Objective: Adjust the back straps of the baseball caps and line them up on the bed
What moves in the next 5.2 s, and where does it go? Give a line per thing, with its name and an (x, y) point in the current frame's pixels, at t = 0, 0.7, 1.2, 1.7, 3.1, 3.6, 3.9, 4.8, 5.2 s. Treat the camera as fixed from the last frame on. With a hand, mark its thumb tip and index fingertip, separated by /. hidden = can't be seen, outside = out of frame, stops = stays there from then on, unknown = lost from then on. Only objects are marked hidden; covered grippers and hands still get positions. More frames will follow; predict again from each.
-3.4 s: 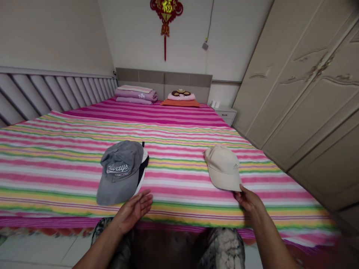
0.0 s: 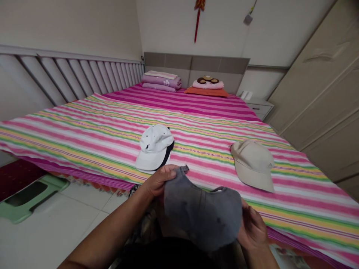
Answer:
gray "Always" baseball cap: (203, 211) (205, 229) (207, 231) (203, 233) (201, 223) (201, 222) (201, 214) (199, 225) (200, 222)
left hand: (175, 174)/(183, 173) (195, 181)/(198, 179) (202, 187)/(203, 187) (202, 186)/(202, 183) (205, 185)/(200, 190) (200, 185)/(193, 187) (201, 182)/(201, 179) (201, 186)/(199, 187) (202, 188)/(199, 189)
right hand: (248, 205)/(240, 202) (253, 207)/(245, 207) (236, 190)/(232, 194) (213, 189)/(214, 198) (203, 197)/(204, 185) (204, 195)/(204, 188) (209, 184)/(214, 184) (211, 176)/(214, 182) (212, 176)/(213, 182)

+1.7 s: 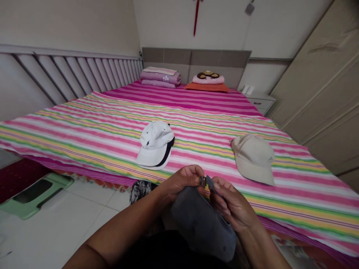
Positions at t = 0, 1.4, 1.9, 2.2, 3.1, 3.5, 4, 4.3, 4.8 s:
gray "Always" baseball cap: (203, 223) (201, 214) (201, 214) (202, 206) (199, 216) (200, 213) (200, 219) stops
left hand: (201, 179)/(202, 177) (205, 178)/(200, 183) (200, 179)/(193, 181) (201, 175)/(202, 173) (201, 180)/(199, 181) (202, 181)/(199, 182) (203, 186)/(202, 186) (206, 185)/(207, 183) (205, 190)/(209, 185)
right hand: (213, 182)/(214, 190) (204, 190)/(204, 179) (204, 188)/(205, 181) (209, 177)/(214, 177) (211, 169)/(214, 175) (211, 169)/(213, 175) (211, 167)/(212, 178) (211, 167)/(213, 177) (215, 172)/(212, 176)

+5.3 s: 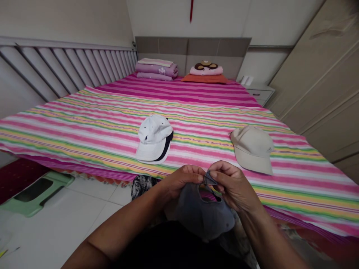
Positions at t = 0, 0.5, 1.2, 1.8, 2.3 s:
gray "Always" baseball cap: (205, 210) (204, 208) (205, 208) (199, 202) (197, 203)
left hand: (204, 180)/(207, 179) (203, 177)/(203, 178) (203, 177)/(201, 179) (201, 170)/(197, 172) (202, 170)/(200, 173)
right hand: (210, 171)/(212, 172) (209, 175)/(211, 173) (209, 182)/(207, 178) (202, 177)/(205, 174) (208, 184)/(204, 183)

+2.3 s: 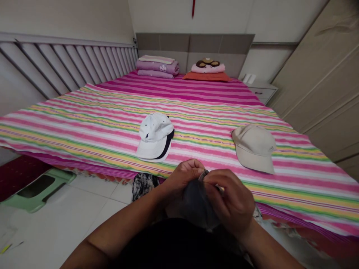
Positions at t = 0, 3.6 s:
gray "Always" baseball cap: (199, 202) (208, 177)
left hand: (204, 169)/(202, 171) (190, 149)/(204, 152)
right hand: (210, 183)/(206, 182) (228, 165)/(216, 162)

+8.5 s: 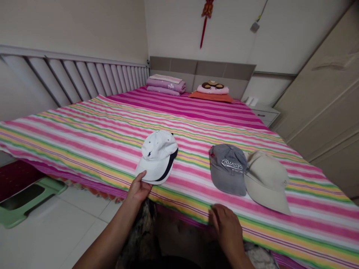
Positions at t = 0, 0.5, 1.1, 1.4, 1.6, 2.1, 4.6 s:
white baseball cap: (156, 155) (143, 151) (139, 150) (139, 150) (138, 149) (167, 155) (202, 231)
navy baseball cap: (170, 161) (155, 157) (137, 160) stops
left hand: (148, 172)/(147, 165) (129, 169)/(129, 161) (118, 172)/(118, 176) (121, 172)/(120, 176) (121, 169)/(120, 170) (155, 194)/(156, 177) unknown
right hand: (212, 210)/(211, 207) (199, 183)/(197, 183) (202, 181)/(197, 179) (203, 190)/(198, 191) (203, 208)/(199, 210) (204, 191)/(192, 182) (241, 214)/(223, 205)

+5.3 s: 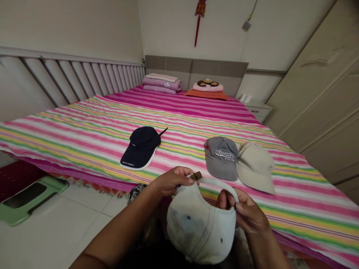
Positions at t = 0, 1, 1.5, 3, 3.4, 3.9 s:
white baseball cap: (200, 224) (205, 233) (205, 233) (206, 233) (210, 238) (210, 238)
left hand: (195, 181)/(196, 181) (203, 181)/(202, 180) (206, 182)/(211, 177) (205, 196)/(207, 185) (211, 204)/(209, 192) (209, 199)/(210, 187)
right hand: (236, 203)/(232, 205) (263, 206)/(255, 212) (238, 188)/(239, 197) (230, 183)/(232, 190) (229, 192)/(231, 200) (226, 195)/(230, 203)

